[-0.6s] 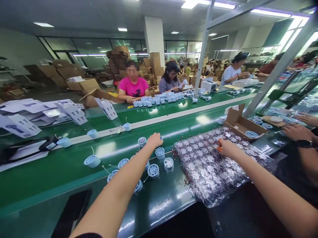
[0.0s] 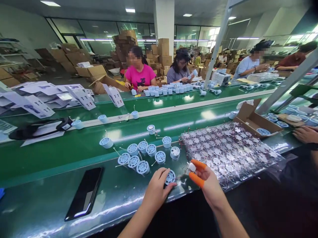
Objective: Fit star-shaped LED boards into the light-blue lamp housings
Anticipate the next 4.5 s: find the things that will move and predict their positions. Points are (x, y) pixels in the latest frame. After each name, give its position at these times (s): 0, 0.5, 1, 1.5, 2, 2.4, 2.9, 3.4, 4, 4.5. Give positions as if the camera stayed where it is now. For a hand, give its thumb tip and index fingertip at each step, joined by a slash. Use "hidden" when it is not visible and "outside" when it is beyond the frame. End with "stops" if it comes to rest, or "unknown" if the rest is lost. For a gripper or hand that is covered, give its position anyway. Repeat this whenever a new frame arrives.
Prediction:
light-blue lamp housing: (169, 177) (170, 181) (167, 181) (169, 182) (168, 182) (178, 185) (182, 181) (179, 185) (179, 187) (170, 181)
star-shaped LED board: (192, 167) (175, 179) (171, 181) (172, 182) (170, 181) (179, 186) (181, 186) (179, 186) (180, 188) hidden
left hand: (173, 183)/(172, 171) (165, 174)/(167, 175) (164, 188)/(170, 177) (164, 178)/(168, 175) (171, 192)/(173, 177) (180, 194)/(180, 173) (184, 191)/(181, 171) (181, 195)/(180, 176) (174, 193)/(177, 174) (152, 174)/(157, 175)
right hand: (190, 174)/(191, 162) (175, 183)/(177, 187) (173, 187)/(173, 174) (175, 185)/(171, 181) (174, 187)/(170, 182) (185, 184)/(185, 168) (185, 190)/(193, 166) (184, 192)/(182, 171) (174, 198)/(180, 168) (161, 187)/(164, 173)

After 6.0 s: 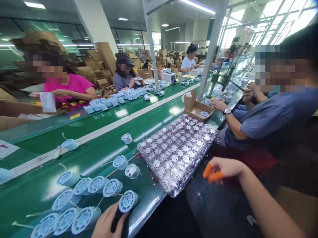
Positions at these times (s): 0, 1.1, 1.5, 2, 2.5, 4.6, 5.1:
light-blue lamp housing: (128, 201) (130, 206) (125, 212) (126, 211) (125, 212) (52, 179) (52, 179)
light-blue lamp housing: (70, 144) (70, 144) (70, 144) (70, 144) (70, 144) (63, 171) (105, 231)
star-shaped LED board: hidden (110, 215) (107, 221) outside (101, 228) (54, 175) (54, 175)
left hand: (123, 213)/(122, 203) (121, 205)/(128, 204) (109, 216)/(114, 200) (115, 218)/(122, 210) (130, 222)/(132, 198) (76, 168)/(69, 157) (124, 226)/(120, 211)
right hand: (205, 181)/(201, 176) (127, 212)/(135, 194) (133, 209)/(136, 193) (133, 213)/(126, 211) (134, 210)/(129, 211) (191, 128)/(194, 127) (165, 163)/(165, 157)

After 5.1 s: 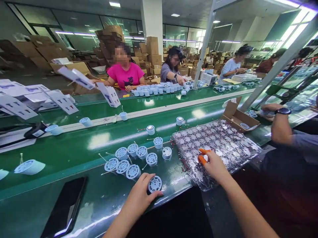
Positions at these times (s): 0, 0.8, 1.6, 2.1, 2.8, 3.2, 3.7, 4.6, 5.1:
light-blue lamp housing: (155, 184) (170, 181) (166, 181) (167, 180) (169, 188) (173, 185) (177, 151) (143, 135) (143, 135)
light-blue lamp housing: (158, 142) (158, 142) (158, 142) (158, 142) (158, 142) (158, 142) (158, 142) (161, 136) (154, 185)
star-shaped LED board: (205, 157) (194, 171) (168, 187) (167, 179) (169, 190) (173, 194) (176, 151) (143, 133) (143, 133)
left hand: (161, 190)/(158, 177) (161, 181)/(163, 182) (165, 187)/(171, 182) (166, 182)/(170, 174) (173, 188)/(171, 172) (180, 199)/(172, 169) (169, 155)/(172, 142) (165, 140)/(164, 136) (161, 189)/(158, 178)
right hand: (200, 157)/(199, 152) (194, 169)/(195, 162) (179, 190)/(174, 185) (176, 183)/(171, 179) (175, 191)/(178, 166) (175, 194)/(179, 170) (196, 169)/(194, 157) (251, 156)/(251, 152) (208, 149)/(203, 143)

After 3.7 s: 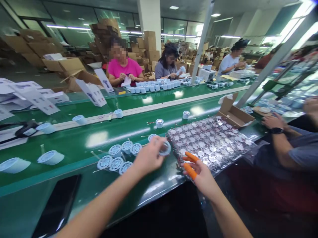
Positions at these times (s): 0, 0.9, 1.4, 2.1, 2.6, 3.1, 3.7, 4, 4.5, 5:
light-blue lamp housing: (165, 148) (132, 132) stops
light-blue lamp housing: (153, 138) (154, 134) (144, 182) (150, 182) (152, 181) (149, 183) (145, 186) (151, 182) (150, 183) (154, 182)
star-shaped LED board: (164, 148) (131, 130) stops
star-shaped LED board: hidden hidden hidden (189, 157) (192, 160) (188, 152) (151, 184) (150, 183) (147, 183) (149, 189)
left hand: (160, 152)/(164, 139) (157, 138)/(157, 133) (152, 185)/(149, 174) (143, 178)/(147, 176) (144, 179)/(148, 175) (149, 182)/(151, 167) (140, 183)/(145, 183) (144, 183)/(150, 176) (147, 190)/(153, 174) (154, 189)/(148, 173)
right hand: (185, 165)/(185, 153) (241, 151)/(242, 147) (199, 145)/(195, 140) (190, 158)/(189, 154) (192, 164)/(187, 156) (185, 152)/(185, 143) (157, 187)/(154, 179) (154, 187)/(150, 180) (153, 185)/(150, 183) (150, 191)/(162, 163)

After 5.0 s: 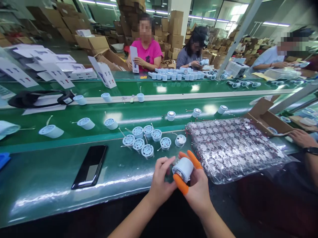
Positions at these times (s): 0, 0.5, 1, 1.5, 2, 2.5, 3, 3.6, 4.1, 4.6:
light-blue lamp housing: (183, 170) (170, 116) (163, 119) stops
light-blue lamp housing: (165, 143) (165, 143) (166, 145) (172, 156) (175, 159) (177, 156) (175, 157) (176, 157) (177, 154) (174, 154)
star-shaped LED board: (178, 175) (170, 114) (164, 117) stops
star-shaped LED board: hidden (226, 141) (222, 143) (210, 157) (188, 156) (181, 153) (180, 155) (177, 155) (177, 153) (174, 153)
left hand: (177, 176)/(174, 160) (171, 122)/(169, 113) (172, 141)/(177, 130) (174, 157)/(178, 151) (172, 151)/(169, 157) (171, 150)/(169, 153) (170, 155)/(177, 150) (170, 157)/(177, 156) (170, 156)/(175, 152) (176, 158)/(176, 150)
right hand: (176, 176)/(188, 153) (226, 145)/(221, 135) (222, 147)/(221, 141) (208, 160)/(210, 149) (182, 159)/(183, 149) (181, 158)/(180, 151) (182, 160)/(179, 153) (180, 159)/(178, 155) (178, 156)/(176, 153) (198, 144)/(198, 137)

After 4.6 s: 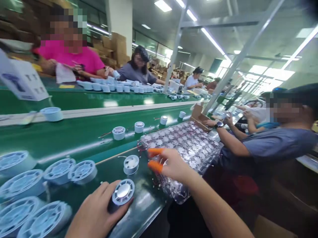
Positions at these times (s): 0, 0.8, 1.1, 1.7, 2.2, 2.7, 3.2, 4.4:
light-blue lamp housing: (123, 193) (113, 215) (106, 203) (140, 182) (140, 173) (94, 137) (97, 139) (97, 139)
light-blue lamp housing: (15, 163) (15, 163) (15, 163) (15, 163) (15, 163) (48, 149) (72, 140) (118, 193)
star-shaped LED board: (123, 191) (108, 218) (112, 190) (142, 176) (140, 173) (93, 134) (96, 136) (96, 136)
star-shaped LED board: hidden hidden hidden hidden hidden (159, 154) (162, 154) (133, 185)
left hand: (127, 198)/(126, 185) (118, 222)/(119, 193) (118, 207)/(114, 184) (137, 192)/(140, 165) (133, 185)/(146, 157) (100, 143)/(99, 132) (80, 151)/(82, 133) (101, 204)/(110, 200)
right hand: (155, 162)/(153, 153) (199, 129)/(200, 124) (158, 141)/(158, 139) (137, 168)/(128, 168) (134, 166)/(140, 152) (161, 157)/(163, 149) (160, 155)/(159, 151) (134, 195)/(129, 189)

